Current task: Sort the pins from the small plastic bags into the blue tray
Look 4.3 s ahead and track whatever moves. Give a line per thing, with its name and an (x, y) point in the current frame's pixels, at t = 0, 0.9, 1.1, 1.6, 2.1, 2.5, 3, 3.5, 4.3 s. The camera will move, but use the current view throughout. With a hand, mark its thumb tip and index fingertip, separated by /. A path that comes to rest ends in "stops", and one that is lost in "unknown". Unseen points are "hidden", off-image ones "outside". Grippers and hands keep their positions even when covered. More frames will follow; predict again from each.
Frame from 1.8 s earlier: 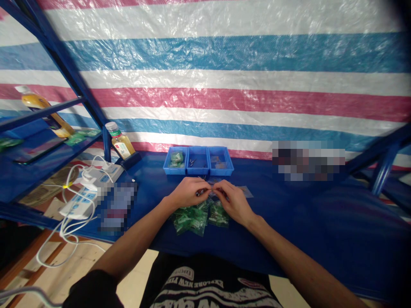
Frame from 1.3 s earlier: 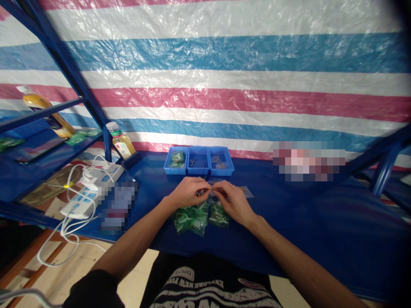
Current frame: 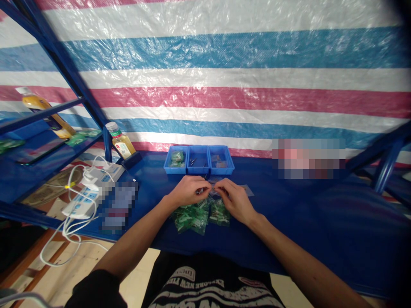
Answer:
small metal pin: (213, 187) (213, 186) (213, 186) (213, 185) (206, 172) (195, 168) hidden hidden hidden
small metal pin: hidden hidden hidden hidden hidden hidden hidden (204, 176) (213, 186)
left hand: (210, 190)/(210, 192) (210, 190)/(209, 193) (209, 189)/(209, 192) (211, 189)/(210, 192) (203, 175)/(203, 177) (197, 172)/(198, 171) (199, 180)/(200, 178) (200, 179)/(201, 178) (212, 190)/(213, 191)

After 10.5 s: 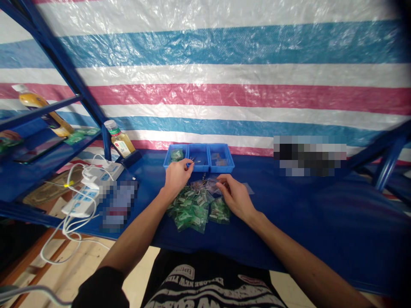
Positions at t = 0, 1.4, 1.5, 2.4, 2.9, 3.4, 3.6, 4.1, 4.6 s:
small metal pin: hidden hidden hidden (203, 177) (212, 183) stops
right hand: (219, 184)/(218, 180) (222, 182)/(219, 181) (222, 182)/(219, 181) (220, 184)/(217, 181) (217, 188)/(213, 189) stops

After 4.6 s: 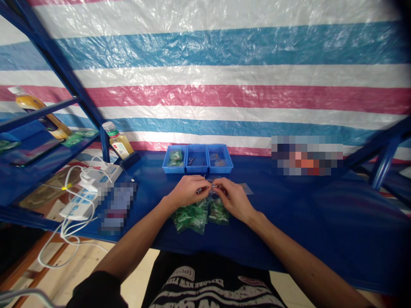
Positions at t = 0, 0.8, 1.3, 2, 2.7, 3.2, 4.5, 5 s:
left hand: (211, 189)/(208, 193) (210, 189)/(208, 192) (211, 189)/(207, 193) (211, 188)/(208, 193) (211, 189)/(209, 193) (212, 189)/(209, 192) (208, 184)/(207, 184) (207, 183)/(207, 183)

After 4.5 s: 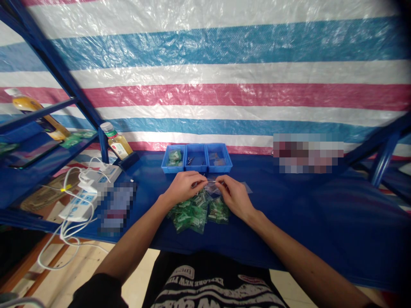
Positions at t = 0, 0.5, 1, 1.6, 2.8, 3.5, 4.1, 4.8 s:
small metal pin: hidden hidden hidden hidden (204, 176) (206, 181) stops
left hand: (207, 184)/(206, 184) (206, 183)/(206, 183) (205, 182)/(205, 183) (206, 183)/(206, 184) (203, 176)/(199, 177) (202, 185)/(203, 183) (206, 188)/(207, 185) (205, 187)/(207, 188)
right hand: (218, 184)/(216, 185) (220, 182)/(217, 185) (218, 184)/(217, 180) (220, 182)/(219, 187) (218, 182)/(217, 184) (211, 183)/(206, 182) (212, 184)/(209, 188) (211, 186)/(207, 188)

